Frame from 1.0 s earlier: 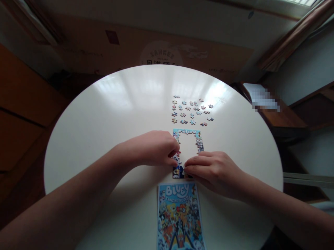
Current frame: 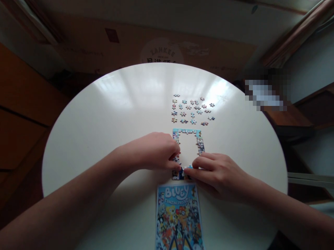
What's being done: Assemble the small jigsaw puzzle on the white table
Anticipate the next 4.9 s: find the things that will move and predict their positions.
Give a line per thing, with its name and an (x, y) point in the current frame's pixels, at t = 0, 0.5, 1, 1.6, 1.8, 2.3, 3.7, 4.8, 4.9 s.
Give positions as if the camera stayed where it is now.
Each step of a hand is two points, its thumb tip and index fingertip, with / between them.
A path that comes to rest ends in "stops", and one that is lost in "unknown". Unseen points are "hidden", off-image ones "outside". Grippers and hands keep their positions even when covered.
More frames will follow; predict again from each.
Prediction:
white and navy puzzle piece: (183, 169) (184, 169) (184, 168) (183, 169) (182, 169) (186, 167) (200, 152) (197, 168) (197, 168)
left hand: (178, 168)/(167, 165) (178, 167)/(167, 165) (178, 168)/(167, 165) (175, 167)/(165, 165) (175, 168)/(165, 164) (175, 168)/(165, 164) (209, 168)/(197, 167) (185, 169)/(188, 171) (185, 170)/(190, 173)
right hand: (193, 179)/(187, 174) (196, 177)/(188, 174) (195, 177)/(188, 173) (188, 170)/(188, 172) (188, 170)/(187, 172) (193, 169)/(191, 169) (208, 161)/(204, 160) (205, 172)/(200, 174) (205, 173)/(200, 174)

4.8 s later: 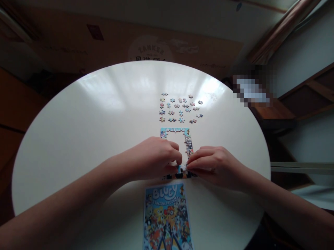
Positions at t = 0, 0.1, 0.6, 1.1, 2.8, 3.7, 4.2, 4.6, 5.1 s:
white and navy puzzle piece: (199, 116) (199, 116) (199, 116) (199, 116) (199, 116) (200, 119) (179, 136) (174, 142) (170, 155)
left hand: (173, 168)/(176, 171) (173, 169)/(178, 173) (173, 169)/(177, 174) (176, 170)/(172, 174) (132, 105)/(132, 101) (138, 107)/(142, 104) (177, 144)/(176, 143) (173, 146)/(169, 148) (170, 155)/(164, 157)
right hand: (193, 170)/(188, 173) (193, 171)/(188, 173) (195, 173)/(190, 173) (196, 170)/(190, 170) outside/(285, 232) (201, 119)/(201, 120) (180, 139)/(181, 135) (181, 138)/(177, 138) (175, 160)/(173, 161)

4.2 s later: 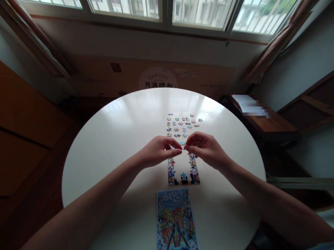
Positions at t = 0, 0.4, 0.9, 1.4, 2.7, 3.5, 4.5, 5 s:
white and navy puzzle piece: (184, 147) (181, 153) (178, 162) (176, 176) (179, 179) (176, 177) stops
left hand: (183, 154)/(182, 153) (180, 155)/(177, 158) (178, 163)/(173, 165) (171, 175)/(162, 171) (175, 174)/(162, 173) (176, 168)/(160, 167) (169, 149)/(164, 150) (167, 148)/(170, 149)
right hand: (185, 150)/(185, 147) (186, 149)/(183, 149) (182, 167)/(180, 167) (181, 180)/(178, 183) (190, 179)/(184, 182) (197, 153)/(193, 152) (196, 140)/(192, 140) (196, 127)/(193, 127)

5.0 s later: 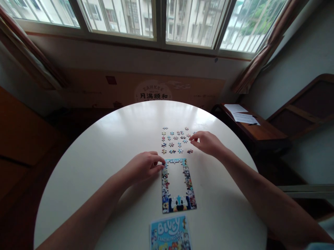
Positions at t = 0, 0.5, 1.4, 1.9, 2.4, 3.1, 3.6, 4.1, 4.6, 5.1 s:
navy-striped puzzle piece: (195, 133) (195, 133) (201, 138) (182, 170) (179, 173) (177, 181) (174, 195) (174, 194) (176, 187) (176, 191)
left hand: (162, 167)/(166, 168) (155, 149)/(157, 151) (157, 150)/(158, 153) (174, 168)/(174, 170) (177, 174)/(175, 177) (175, 183)/(174, 185) (169, 188)/(164, 192) (168, 190)/(166, 191) (174, 188)/(172, 192) (175, 189)/(172, 194)
right hand: (192, 142)/(189, 142) (202, 130)/(199, 128) (201, 139)/(201, 137) (183, 171)/(183, 167) (180, 173)/(178, 171) (181, 183)/(180, 183) (180, 197)/(178, 201) (179, 196)/(177, 198) (180, 189)/(180, 189) (178, 198)/(178, 197)

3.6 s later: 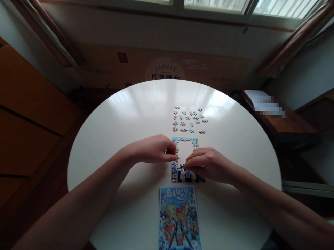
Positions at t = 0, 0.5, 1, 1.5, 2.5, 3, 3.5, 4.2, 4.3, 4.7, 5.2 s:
navy-striped puzzle piece: (182, 167) (182, 165) (184, 159) (184, 163) (195, 160) (193, 167) stops
left hand: (177, 160)/(172, 163) (176, 162)/(174, 163) (182, 160)/(180, 164) (183, 161)/(180, 166) (173, 163)/(168, 161) (182, 172)/(188, 168) (184, 171)/(194, 170) (186, 170)/(195, 168) (186, 170)/(193, 171) (183, 166)/(194, 173) (181, 155)/(192, 161)
right hand: (188, 169)/(185, 172) (187, 168)/(185, 169) (189, 161)/(189, 162) (186, 169)/(186, 168) (199, 163)/(197, 163) (197, 173)/(196, 172) (204, 168)/(200, 169) (203, 173)/(200, 173) stops

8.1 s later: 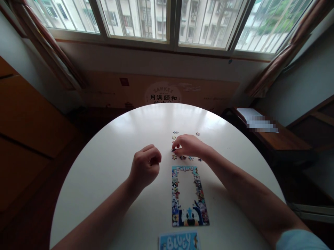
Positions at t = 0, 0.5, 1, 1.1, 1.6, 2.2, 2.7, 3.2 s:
dark blue patterned puzzle piece: (174, 149) (175, 153) (190, 200) (186, 202) (186, 196) (186, 188) (186, 185) (182, 179)
left hand: (151, 162)/(156, 166) (152, 159)/(157, 163) (162, 172)/(169, 178) (167, 178)/(174, 184) (184, 196)/(185, 199) (183, 191)/(184, 195) (186, 185)/(184, 190) (187, 178)/(185, 185)
right hand: (177, 153)/(173, 152) (178, 153)/(175, 152) (192, 200)/(190, 202) (189, 205)/(184, 205) (188, 203)/(188, 187) (192, 196)/(191, 191) (186, 193)/(188, 186) (185, 196)/(185, 190)

